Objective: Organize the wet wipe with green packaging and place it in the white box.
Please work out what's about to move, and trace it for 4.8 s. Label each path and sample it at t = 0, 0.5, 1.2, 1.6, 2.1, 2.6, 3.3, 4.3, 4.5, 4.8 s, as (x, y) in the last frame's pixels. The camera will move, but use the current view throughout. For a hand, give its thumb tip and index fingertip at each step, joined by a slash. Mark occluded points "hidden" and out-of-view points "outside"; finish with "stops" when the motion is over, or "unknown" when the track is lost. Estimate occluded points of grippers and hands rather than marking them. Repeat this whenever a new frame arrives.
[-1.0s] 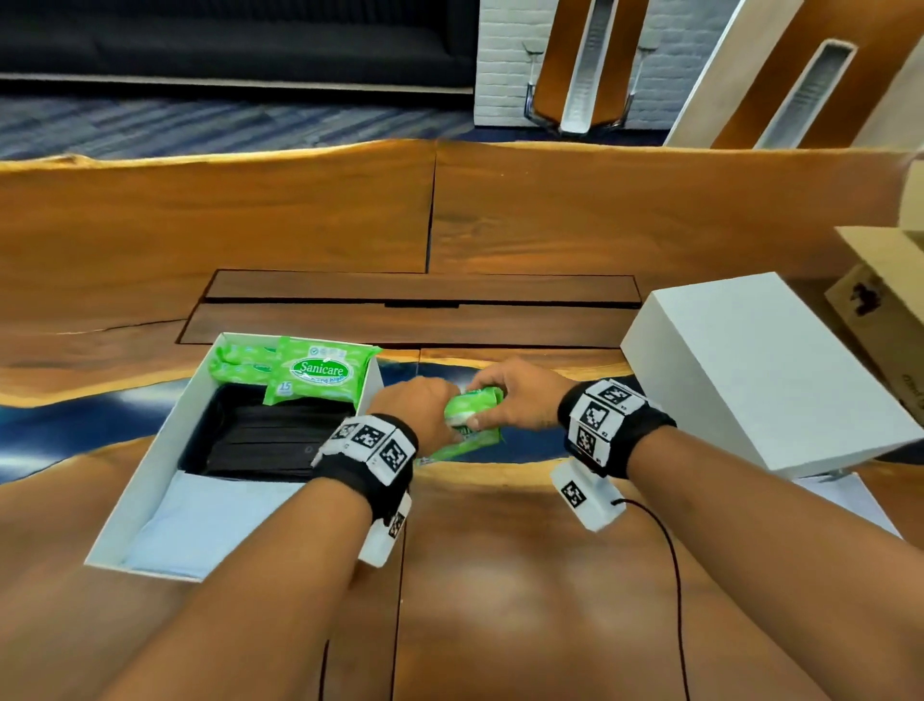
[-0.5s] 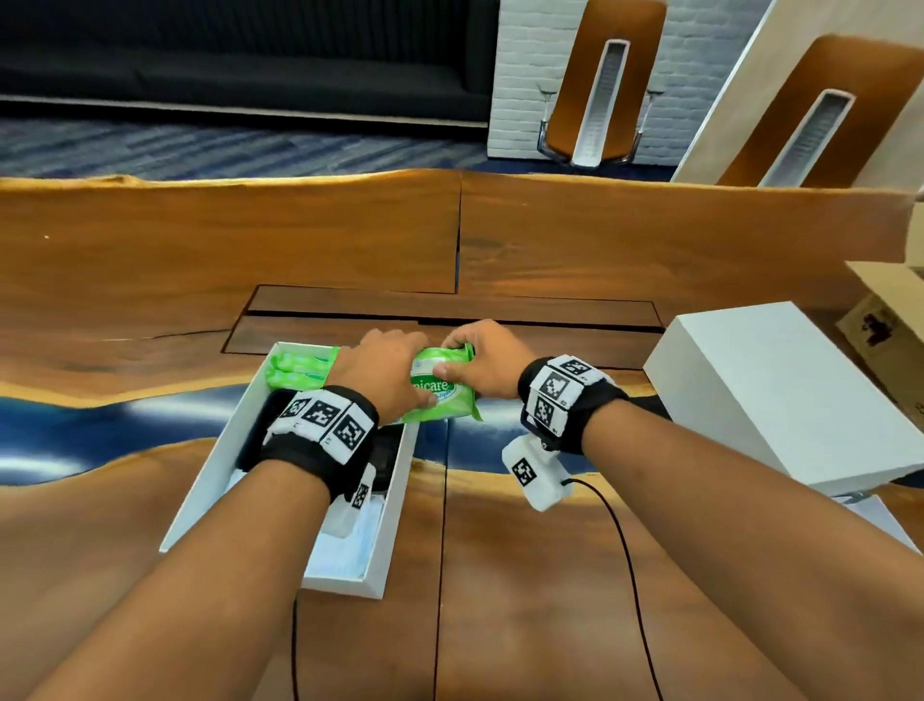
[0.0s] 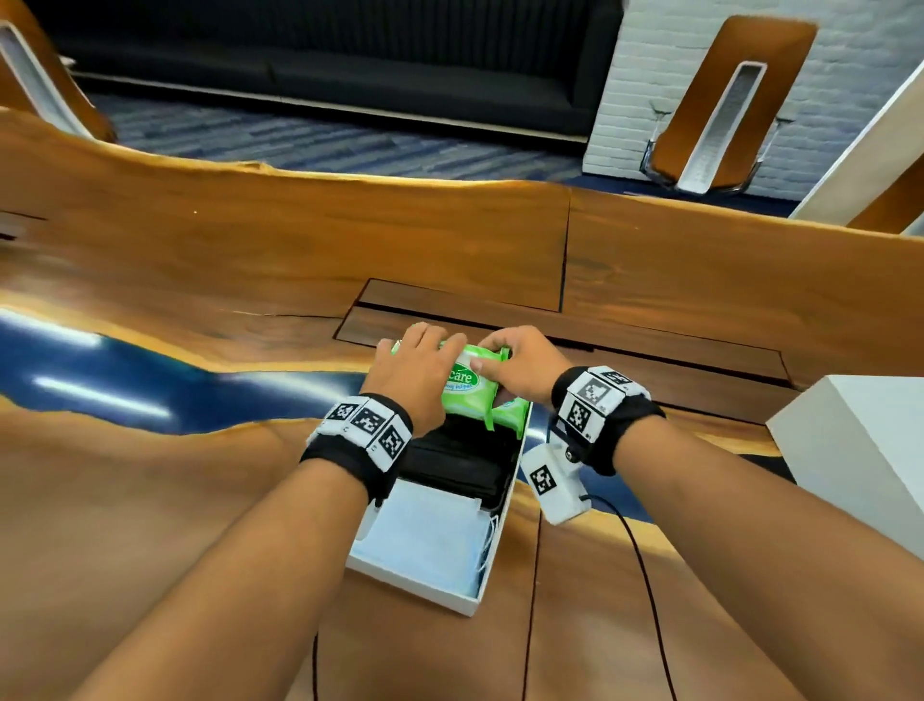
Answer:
green Sanicare wet wipe pack: (456, 383) (422, 374) (429, 380) (423, 375) (427, 374) (420, 375) (421, 377) (429, 378) stops
left hand: (435, 403)/(462, 337) (397, 391)/(422, 343) (404, 395)/(436, 338) (414, 410)/(426, 332) (419, 403)/(422, 333) (403, 340)/(403, 332) (403, 349)/(386, 348) (426, 343)/(412, 338) (430, 345)/(418, 348) (434, 338)/(417, 345)
right hand: (471, 360)/(472, 362) (446, 366)/(442, 350) (450, 376)/(462, 343) (427, 402)/(440, 348) (428, 404)/(441, 352) (445, 376)/(465, 344) (441, 376)/(464, 360) (435, 377)/(470, 368) (441, 372)/(469, 368) (446, 361)/(466, 366)

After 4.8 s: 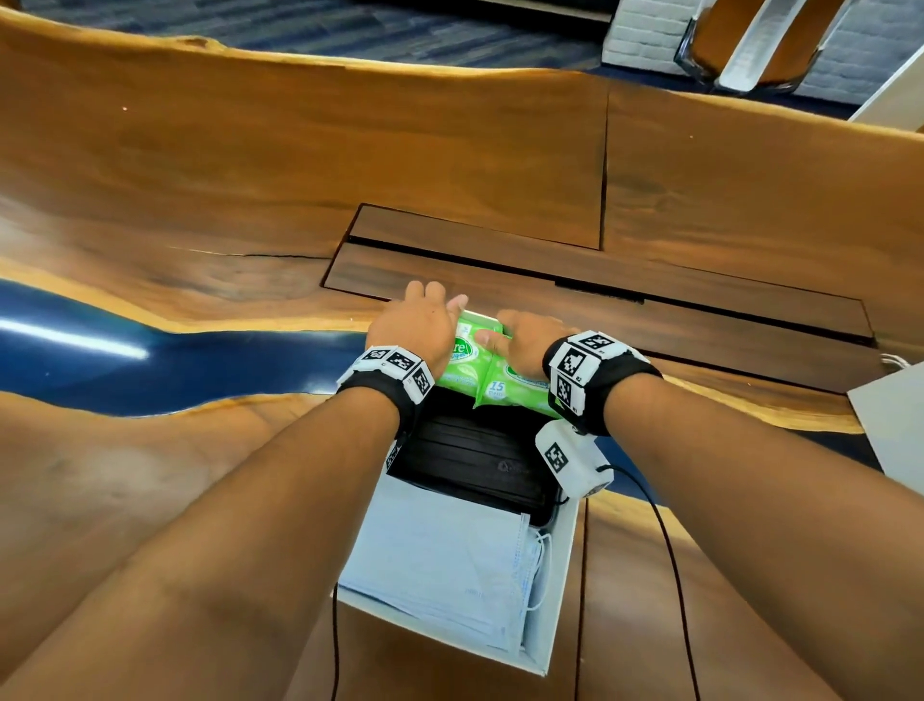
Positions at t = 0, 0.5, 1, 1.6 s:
left hand: (458, 298)/(433, 305) (459, 414)/(480, 311) (458, 379)/(487, 296) (424, 300)/(397, 293)
right hand: (476, 331)/(498, 332) (506, 423)/(520, 326) (495, 402)/(513, 306) (489, 327)/(523, 338)

